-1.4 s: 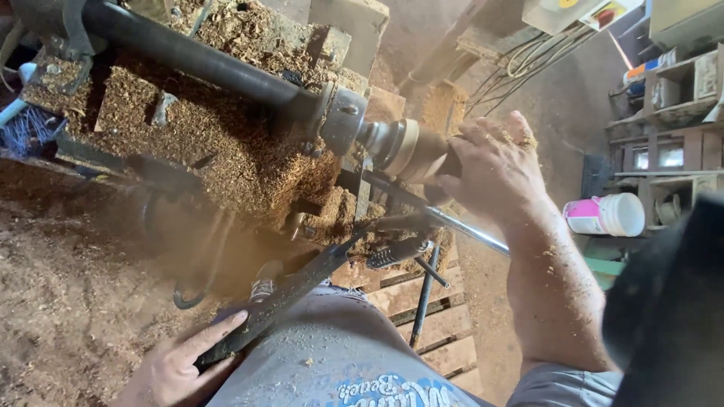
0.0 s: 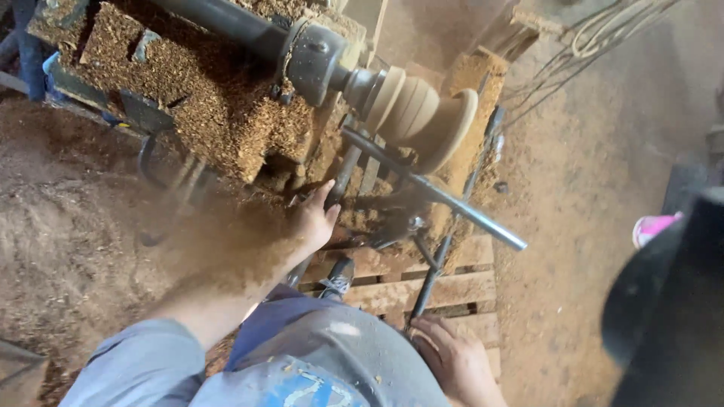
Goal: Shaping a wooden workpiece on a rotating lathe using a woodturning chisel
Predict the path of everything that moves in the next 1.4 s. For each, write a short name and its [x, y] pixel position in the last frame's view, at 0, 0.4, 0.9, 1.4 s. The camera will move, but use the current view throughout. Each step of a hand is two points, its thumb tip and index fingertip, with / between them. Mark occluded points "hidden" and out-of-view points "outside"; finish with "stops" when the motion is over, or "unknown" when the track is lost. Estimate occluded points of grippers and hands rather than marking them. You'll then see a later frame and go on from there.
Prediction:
long dark woodturning chisel: [321, 217] [342, 200] [320, 204] [160, 310]
left hand: [336, 205]/[331, 181] [348, 184]/[349, 163] [327, 199]/[326, 170] [185, 301]/[221, 286]
right hand: [413, 339]/[412, 325] [439, 350]/[436, 336] [400, 320]/[399, 302] [226, 286]/[214, 234]

